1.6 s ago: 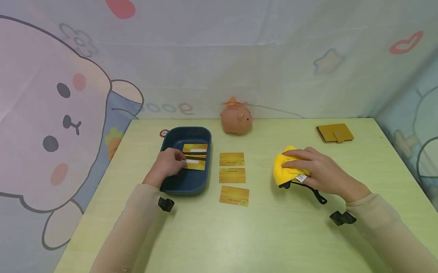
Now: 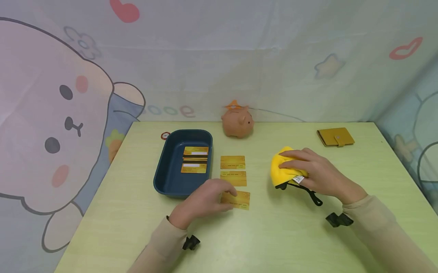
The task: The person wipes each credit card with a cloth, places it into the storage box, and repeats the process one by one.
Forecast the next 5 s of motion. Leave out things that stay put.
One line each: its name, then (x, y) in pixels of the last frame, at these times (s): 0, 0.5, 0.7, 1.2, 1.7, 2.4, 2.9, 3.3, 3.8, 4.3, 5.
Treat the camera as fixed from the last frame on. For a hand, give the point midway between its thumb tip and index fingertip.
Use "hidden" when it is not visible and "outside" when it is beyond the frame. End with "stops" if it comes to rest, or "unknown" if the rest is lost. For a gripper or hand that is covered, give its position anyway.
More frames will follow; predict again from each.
yellow cloth with black trim: (287, 168) (283, 169) (283, 170) (286, 176) stops
gold credit card: (236, 199) (236, 199) (236, 199) (236, 199) (236, 199) (236, 200) (235, 199) (238, 196) (244, 191) (249, 186) (251, 184)
left hand: (232, 198) (236, 195) (236, 196) (236, 196) (236, 196) (236, 195) (235, 196) (238, 191) (241, 185) (244, 179) (247, 178)
right hand: (282, 169) (280, 168) (278, 169) (273, 171) stops

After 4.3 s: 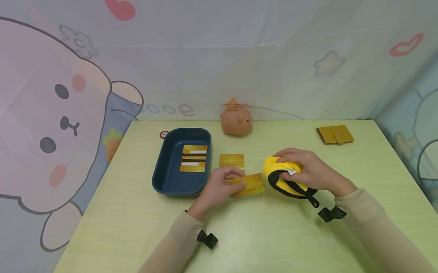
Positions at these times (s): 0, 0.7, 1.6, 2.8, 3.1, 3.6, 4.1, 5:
yellow cloth with black trim: (285, 177) (284, 177) (278, 176) (270, 175) (267, 175) (268, 174) (275, 173) (284, 173)
gold credit card: (248, 185) (250, 183) (252, 177) (249, 176) (249, 176) (249, 176) (252, 175) (250, 171)
left hand: (243, 178) (246, 177) (244, 174) (248, 174) (248, 175) (245, 173) (242, 171) (236, 167)
right hand: (273, 169) (272, 169) (267, 169) (262, 173) (261, 175) (263, 174) (269, 173) (275, 169)

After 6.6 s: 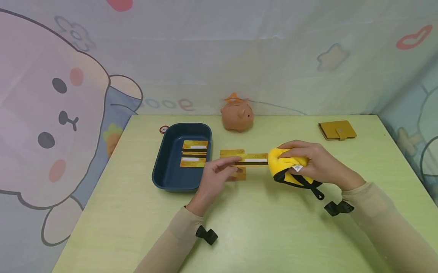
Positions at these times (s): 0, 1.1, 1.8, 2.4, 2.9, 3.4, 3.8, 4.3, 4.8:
yellow cloth with black trim: (288, 167) (273, 161) (256, 163) (261, 164) (267, 164) (272, 164) (281, 163) (288, 164) (290, 165)
gold credit card: (252, 159) (248, 160) (244, 161) (241, 162) (243, 164) (242, 165) (232, 159) (200, 145) (186, 147)
left hand: (237, 161) (238, 159) (242, 159) (238, 160) (232, 161) (228, 161) (217, 157) (189, 142) (177, 141)
right hand: (279, 163) (266, 161) (253, 163) (257, 164) (262, 165) (267, 164) (276, 163) (283, 163) (284, 165)

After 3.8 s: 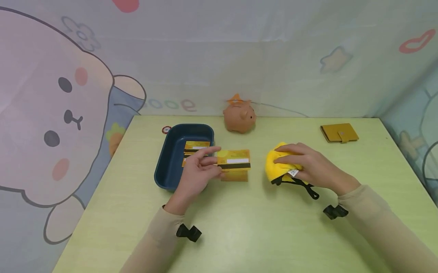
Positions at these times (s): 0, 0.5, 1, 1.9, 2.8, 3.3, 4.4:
yellow cloth with black trim: (283, 165) (289, 165) (291, 167) (292, 168) (291, 168) (290, 167) (284, 166)
gold credit card: (234, 160) (203, 145) (188, 148) (196, 157) stops
left hand: (220, 158) (192, 143) (180, 141) (189, 150) (188, 147) (209, 144) (237, 166)
right hand: (277, 165) (284, 165) (286, 167) (286, 168) (285, 169) (284, 168) (279, 167)

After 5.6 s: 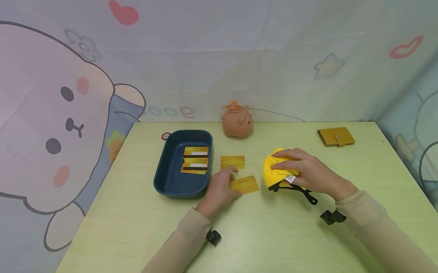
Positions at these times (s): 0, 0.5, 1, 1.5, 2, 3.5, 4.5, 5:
yellow cloth with black trim: (279, 170) (278, 170) (278, 171) (276, 171) (270, 170) (256, 173) (267, 171) (270, 169)
gold credit card: (244, 185) (244, 185) (245, 185) (248, 179) (248, 178) hidden (247, 174) (245, 172)
left hand: (237, 180) (237, 181) (239, 181) (240, 173) (239, 171) (241, 168) (235, 167) (234, 167)
right hand: (275, 170) (274, 171) (273, 171) (270, 171) (265, 172) (251, 175) (261, 173) (265, 170)

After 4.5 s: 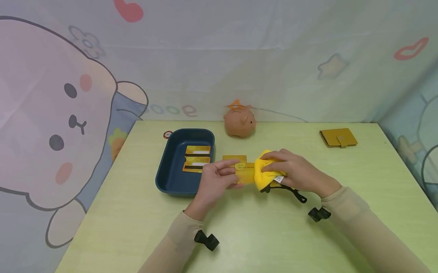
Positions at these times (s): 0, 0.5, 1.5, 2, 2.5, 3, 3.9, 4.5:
yellow cloth with black trim: (269, 171) (272, 169) (284, 165) (285, 162) (275, 161) (256, 166) (259, 168) (266, 169)
gold credit card: (249, 174) (248, 172) (250, 171) (249, 165) (251, 167) (247, 167) (240, 167) (237, 166)
left hand: (237, 167) (236, 166) (236, 167) (238, 168) (239, 164) (241, 163) (235, 164) (226, 163)
right hand: (263, 173) (267, 170) (277, 167) (278, 163) (269, 163) (251, 168) (253, 171) (261, 169)

